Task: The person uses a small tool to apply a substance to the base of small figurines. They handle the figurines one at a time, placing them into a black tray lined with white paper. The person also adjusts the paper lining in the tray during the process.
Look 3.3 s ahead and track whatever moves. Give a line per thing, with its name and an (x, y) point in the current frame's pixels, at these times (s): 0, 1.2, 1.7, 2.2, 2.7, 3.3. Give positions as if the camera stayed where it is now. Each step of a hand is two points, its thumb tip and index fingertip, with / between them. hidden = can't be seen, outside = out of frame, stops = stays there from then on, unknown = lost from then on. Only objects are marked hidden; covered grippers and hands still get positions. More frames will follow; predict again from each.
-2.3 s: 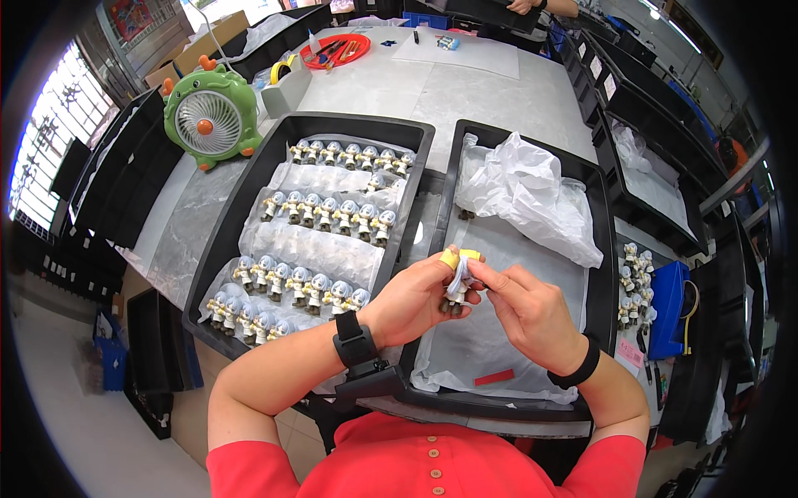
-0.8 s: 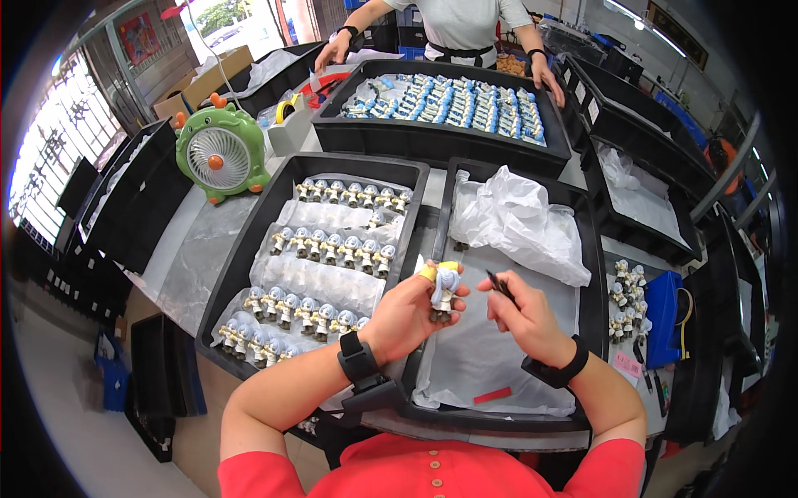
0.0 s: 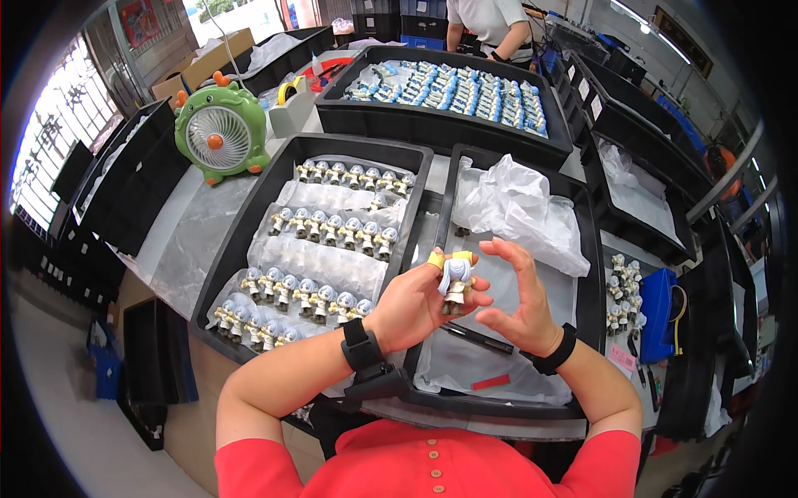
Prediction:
white-haired figurine: (456, 281) (482, 264) (483, 268) (467, 283) (328, 294) hidden
left hand: (436, 251)/(477, 259) (424, 233)/(458, 229) (435, 240)/(459, 232) (482, 294)/(484, 254) (338, 308)/(337, 283) (342, 362)/(348, 339)
right hand: (472, 316)/(494, 245) (484, 294)/(500, 233) (485, 298)/(499, 237) (479, 312)/(479, 262) (493, 296)/(501, 241) (502, 285)/(500, 246)

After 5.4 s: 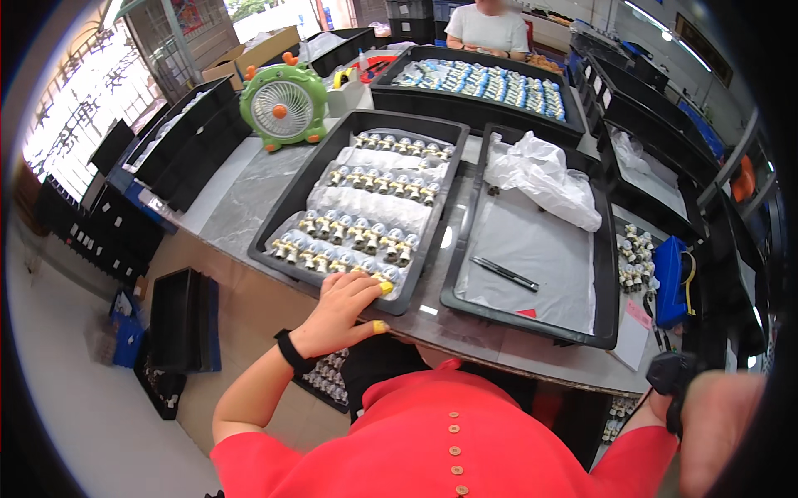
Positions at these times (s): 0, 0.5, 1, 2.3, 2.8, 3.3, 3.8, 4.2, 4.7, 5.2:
white tissue paper sheet: (541, 177) (536, 172) (564, 116) (511, 266) (504, 264) (496, 260) (464, 274) (445, 274) (448, 280) (440, 273)
left hand: (387, 327)/(386, 289) (383, 333)/(385, 294) (387, 338)/(390, 297) (463, 342)/(481, 297) (451, 347)/(460, 308) (446, 333)/(455, 303) (369, 335)/(376, 308) (331, 359)/(337, 339) (435, 180)/(416, 158) (441, 162)/(437, 163)

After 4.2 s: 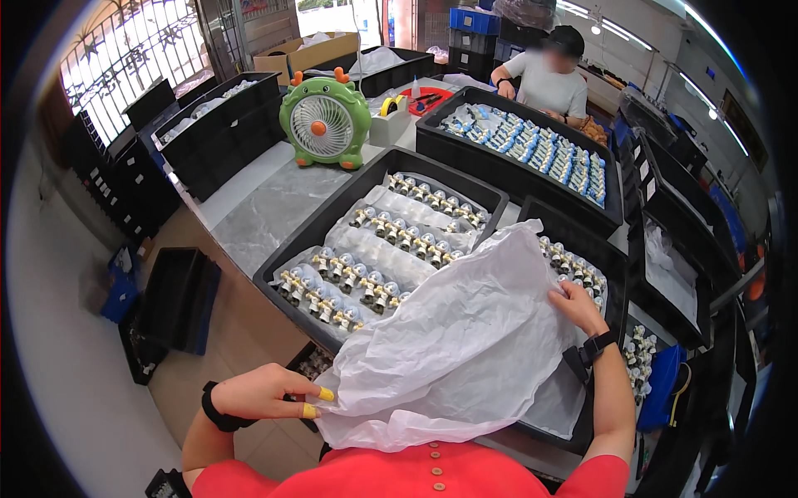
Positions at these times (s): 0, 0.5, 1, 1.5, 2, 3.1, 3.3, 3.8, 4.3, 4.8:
white tissue paper sheet: (446, 349) (449, 346) (449, 341) (402, 320) (382, 287) (379, 303) (380, 277) (381, 270) (379, 274) (379, 276)
left hand: (316, 414)/(325, 394) (461, 259)/(446, 225) (470, 229)/(466, 227) (396, 205)/(388, 198) (365, 156)/(361, 150) (371, 198)/(381, 195) (373, 165)/(379, 163) (410, 191)/(408, 163) (422, 210)/(415, 185) (431, 211)/(413, 180)
right hand: (551, 295)/(554, 296) (549, 291)/(549, 289) (544, 287)/(543, 289) (512, 293)/(513, 292) (481, 220)/(483, 220) (486, 218)/(485, 216) (485, 212)/(488, 202) (497, 199)/(494, 195) (492, 208)/(485, 204) (468, 231)/(464, 217)

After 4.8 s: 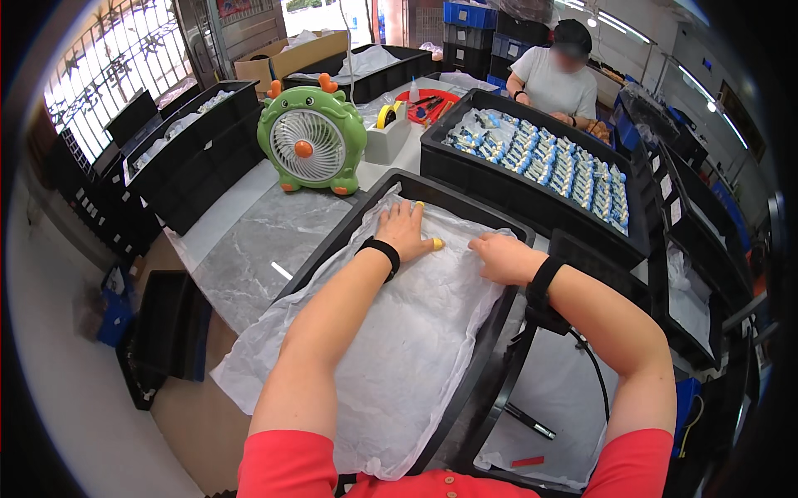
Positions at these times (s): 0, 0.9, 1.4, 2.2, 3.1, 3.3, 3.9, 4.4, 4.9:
right hand: (483, 270)/(477, 253) (492, 289)/(489, 258) (492, 293)/(496, 264) (480, 286)/(491, 265) (633, 330)/(637, 313) (638, 338)/(642, 321) (630, 339)/(635, 319) (573, 336)/(576, 314) (572, 335)/(575, 316)

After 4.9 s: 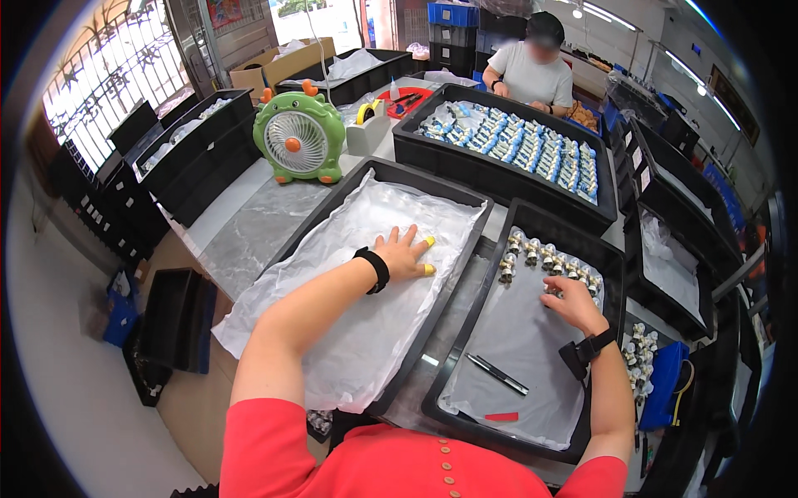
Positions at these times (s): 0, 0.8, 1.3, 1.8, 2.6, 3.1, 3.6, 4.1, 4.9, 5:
white-haired figurine: (552, 290) (552, 290) (535, 276) (510, 291) (503, 293) stops
left hand: (432, 272)/(428, 242) (447, 243)/(442, 208) (494, 314)/(498, 288) (502, 305)/(505, 273) stops
right hand: (544, 298)/(547, 281) (545, 308)/(553, 274) (532, 300)/(538, 258) (511, 315)/(518, 270) (505, 320)/(524, 262) (506, 321)/(525, 263) unknown

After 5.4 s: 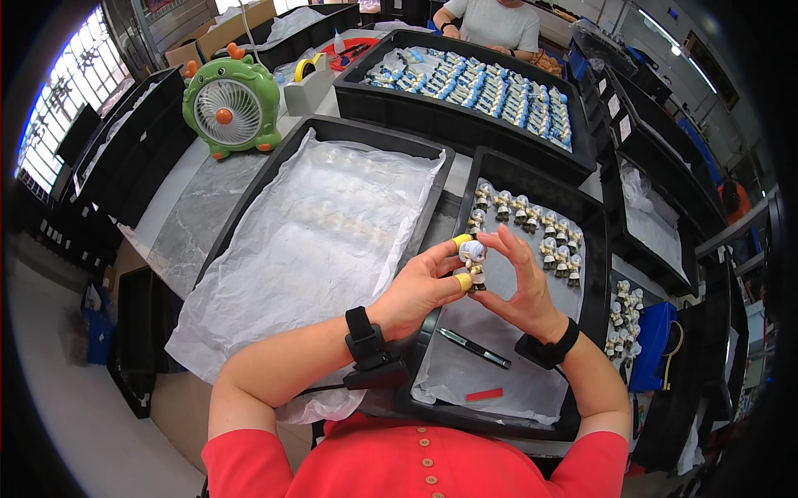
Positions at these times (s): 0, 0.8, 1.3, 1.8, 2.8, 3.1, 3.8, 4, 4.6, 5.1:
white-haired figurine: (473, 265) (477, 266) (482, 268) (475, 280) (480, 279) (482, 278) (442, 241) (428, 219) (324, 136) hidden
left hand: (472, 277)/(473, 242) (472, 273)/(475, 243) (465, 262)/(471, 243) (480, 293)/(479, 265) (470, 264)/(493, 250) (471, 262)/(493, 248) (442, 229)/(445, 207) (435, 205)/(432, 187) (326, 138)/(322, 121) (320, 147)/(316, 135)
right hand: (477, 292)/(500, 225) (477, 298)/(506, 222) (477, 301)/(512, 214) (473, 302)/(474, 267) (466, 306)/(516, 232) (466, 310)/(516, 231) (460, 312)/(467, 264) (462, 310)/(467, 265) (463, 309)/(459, 273) (472, 303)/(468, 267)

